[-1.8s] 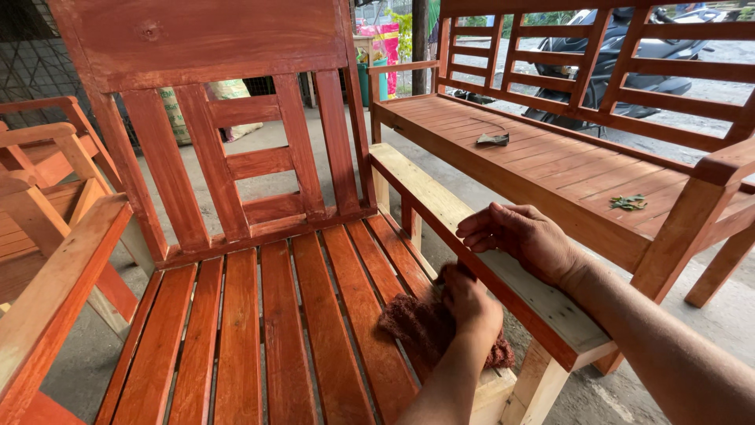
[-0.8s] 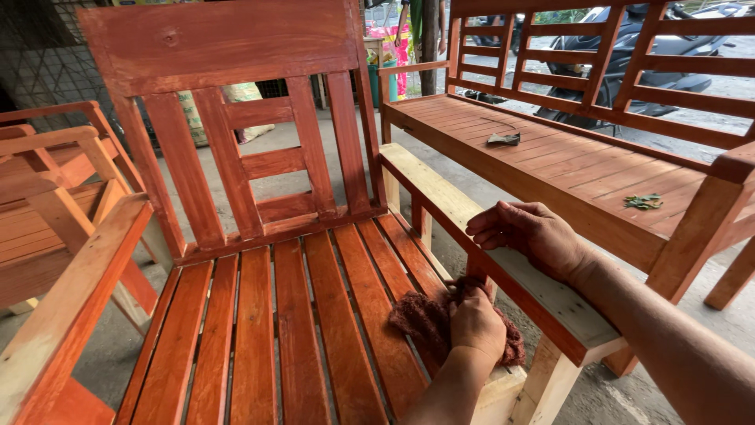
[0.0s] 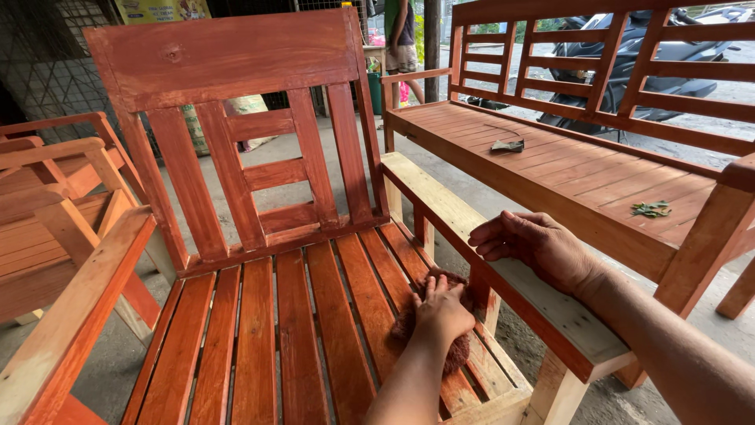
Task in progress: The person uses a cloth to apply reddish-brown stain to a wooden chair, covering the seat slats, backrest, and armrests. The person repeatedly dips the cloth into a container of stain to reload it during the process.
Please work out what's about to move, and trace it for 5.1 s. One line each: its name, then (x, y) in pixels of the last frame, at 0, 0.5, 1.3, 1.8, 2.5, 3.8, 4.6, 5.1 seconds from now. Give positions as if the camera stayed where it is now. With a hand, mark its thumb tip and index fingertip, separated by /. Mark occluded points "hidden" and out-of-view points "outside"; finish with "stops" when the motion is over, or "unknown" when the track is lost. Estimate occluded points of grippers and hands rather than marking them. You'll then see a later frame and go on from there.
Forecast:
reddish-brown stained cloth: (432, 321) (441, 337) (448, 345) (432, 336) (436, 336) (439, 337) (438, 311) (441, 319)
left hand: (458, 319)/(458, 281) (467, 325)/(482, 316) (477, 329)/(493, 319) (498, 292)/(487, 263) (499, 259)/(494, 245) (477, 327)/(456, 307) (426, 268)/(426, 270) (450, 292)/(454, 286)
right hand: (508, 211)/(482, 233) (507, 213)/(481, 235) (510, 209)/(483, 232) (507, 213)/(481, 237) (506, 209)/(481, 232) (500, 214)/(477, 237) (506, 244)/(481, 271) (504, 241)/(480, 266)

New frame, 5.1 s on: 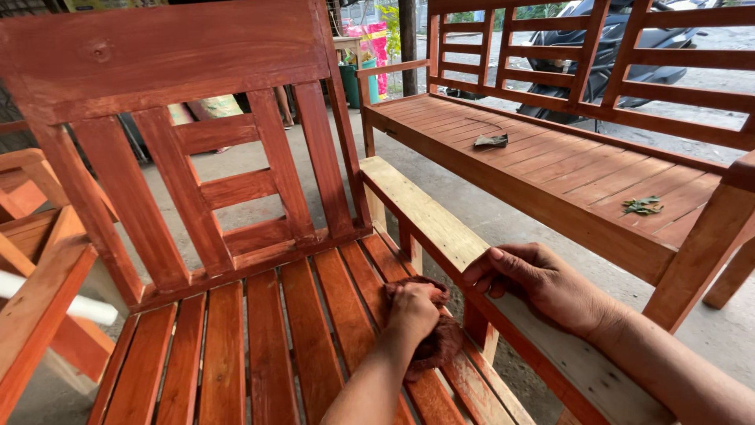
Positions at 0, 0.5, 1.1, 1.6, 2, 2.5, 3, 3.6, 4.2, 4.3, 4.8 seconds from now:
reddish-brown stained cloth: (429, 328) (434, 335) (389, 272) (379, 252) (389, 272) (430, 321) (489, 375) (457, 393) (464, 361) (485, 372) (486, 385)
left hand: (438, 299)/(442, 292) (479, 364)/(457, 321) (411, 275)/(398, 262) (399, 262)/(389, 246) (422, 286)/(409, 268) (462, 355)/(456, 338) (517, 421)/(522, 395) outside/(490, 411) (496, 394)/(506, 366) (497, 411)/(519, 386) outside/(522, 402)
right hand: (495, 250)/(469, 276) (491, 248)/(468, 269) (445, 278)/(428, 294) (468, 277)/(445, 304) (458, 260)/(443, 275) (433, 265)/(432, 265) (423, 264)/(418, 265) (423, 259)/(420, 265) (416, 264)/(418, 269) stops

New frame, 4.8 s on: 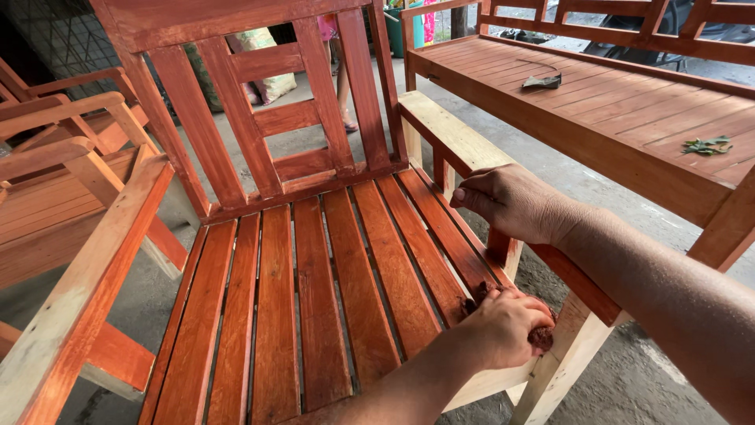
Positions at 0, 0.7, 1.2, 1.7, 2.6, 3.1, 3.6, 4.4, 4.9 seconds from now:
reddish-brown stained cloth: (514, 314) (512, 297) (556, 319) (555, 326) (547, 331) (547, 334) (547, 315) (493, 318) (479, 327)
left hand: (544, 355)/(549, 331) (553, 326)/(555, 315) (556, 275)/(567, 265) (576, 290)/(579, 291) (554, 294)/(566, 284) (569, 297)/(579, 288) (552, 256)/(569, 256) (496, 274)/(509, 270) (492, 284)/(502, 276)
right hand: (454, 195)/(457, 202) (459, 194)/(461, 199) (457, 195)/(462, 200) (456, 198)/(462, 205) (512, 176)/(467, 204) (550, 180)/(494, 212) (524, 193)/(478, 224) (477, 196)/(447, 219) (453, 213)/(428, 233)

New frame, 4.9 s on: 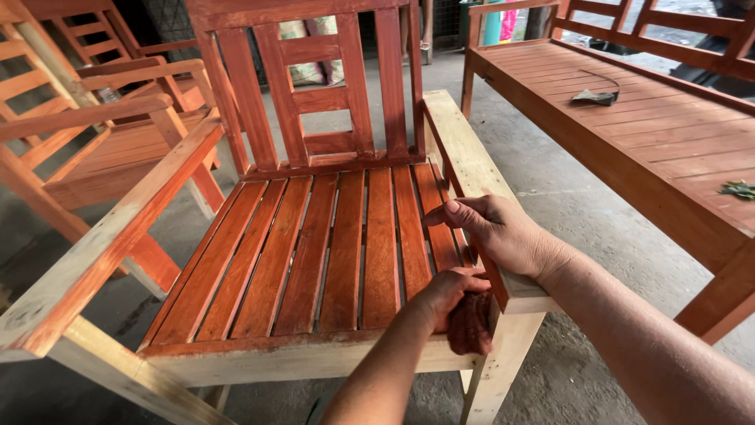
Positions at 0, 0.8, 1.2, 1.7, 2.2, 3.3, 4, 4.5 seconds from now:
reddish-brown stained cloth: (471, 321) (470, 312) (399, 289) (349, 279) (368, 244) (376, 217) (377, 213) (375, 255)
left hand: (492, 284)/(505, 279) (471, 259)/(485, 268) (387, 255)/(402, 253) (388, 286)/(375, 267) (401, 251)/(387, 231) (401, 224)/(390, 209) (401, 222)/(388, 203) (406, 274)/(393, 252)
right hand: (448, 204)/(430, 220) (432, 218)/(420, 232) (448, 221)/(431, 232) (462, 224)/(451, 231) (499, 234)/(481, 242) (446, 228)/(440, 226) (444, 239)/(433, 243) (420, 226)/(409, 231)

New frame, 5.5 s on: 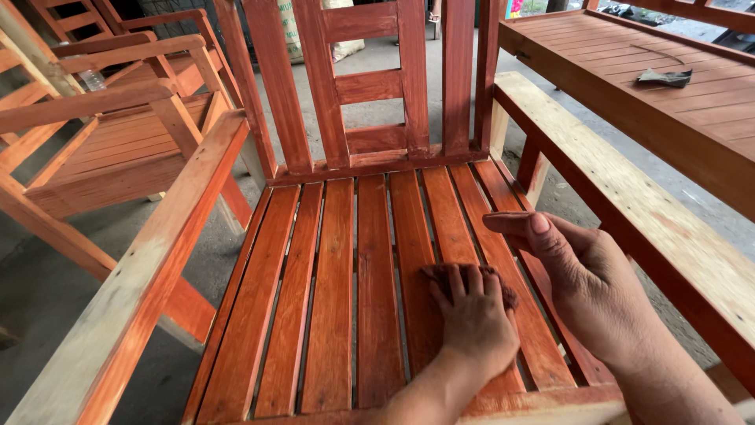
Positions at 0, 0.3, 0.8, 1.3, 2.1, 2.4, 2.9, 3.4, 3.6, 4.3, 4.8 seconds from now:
reddish-brown stained cloth: (470, 286) (453, 230) (441, 188) (448, 219) (499, 317) (563, 330) (499, 224) (480, 183) (482, 194) (540, 306) (543, 312)
left hand: (510, 313)/(485, 273) (486, 241)/(467, 220) (465, 195)/(450, 178) (478, 242)/(463, 212) (548, 353)/(534, 320) (600, 372)/(586, 329) (528, 241)/(522, 220) (496, 199)/(497, 177) (499, 211)/(498, 188) (581, 348)/(572, 317) (553, 311)/(552, 300)
right hand: (535, 219)/(497, 220) (527, 189)/(486, 197) (547, 194)/(513, 203) (567, 210)/(530, 218) (605, 204)/(551, 218) (597, 204)/(550, 218) (586, 197)/(546, 209) (601, 213)/(553, 223) (601, 209)/(547, 220) (664, 198)/(584, 212) (655, 197)/(578, 210)

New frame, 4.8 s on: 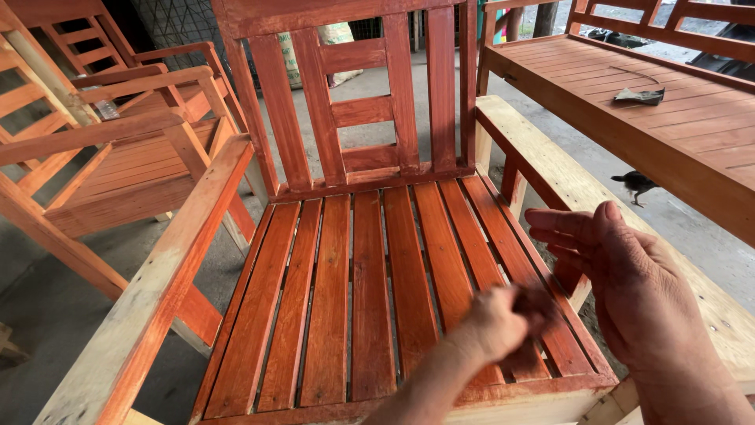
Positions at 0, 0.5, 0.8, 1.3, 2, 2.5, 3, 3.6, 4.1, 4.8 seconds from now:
reddish-brown stained cloth: (531, 319) (462, 332) (415, 355) (348, 295) (350, 217) (345, 262) (343, 338) (290, 329) (293, 245) (305, 232)
left hand: (539, 317)/(539, 307) (495, 378)/(488, 341) (428, 368)/(427, 347) (379, 308)/(366, 284) (374, 222)/(362, 210) (375, 281)/(363, 261) (378, 366)/(366, 344) (333, 337)/(312, 316) (324, 245)/(306, 234) (336, 239)/(323, 223)
right hand: (612, 207)/(550, 220) (552, 214)/(498, 229) (514, 219)/(465, 237) (458, 208)/(420, 233) (478, 236)/(449, 258) (462, 229)/(430, 254) (444, 250)/(405, 273) (422, 245)/(389, 272) (426, 249)/(398, 274) (437, 258)/(419, 279)

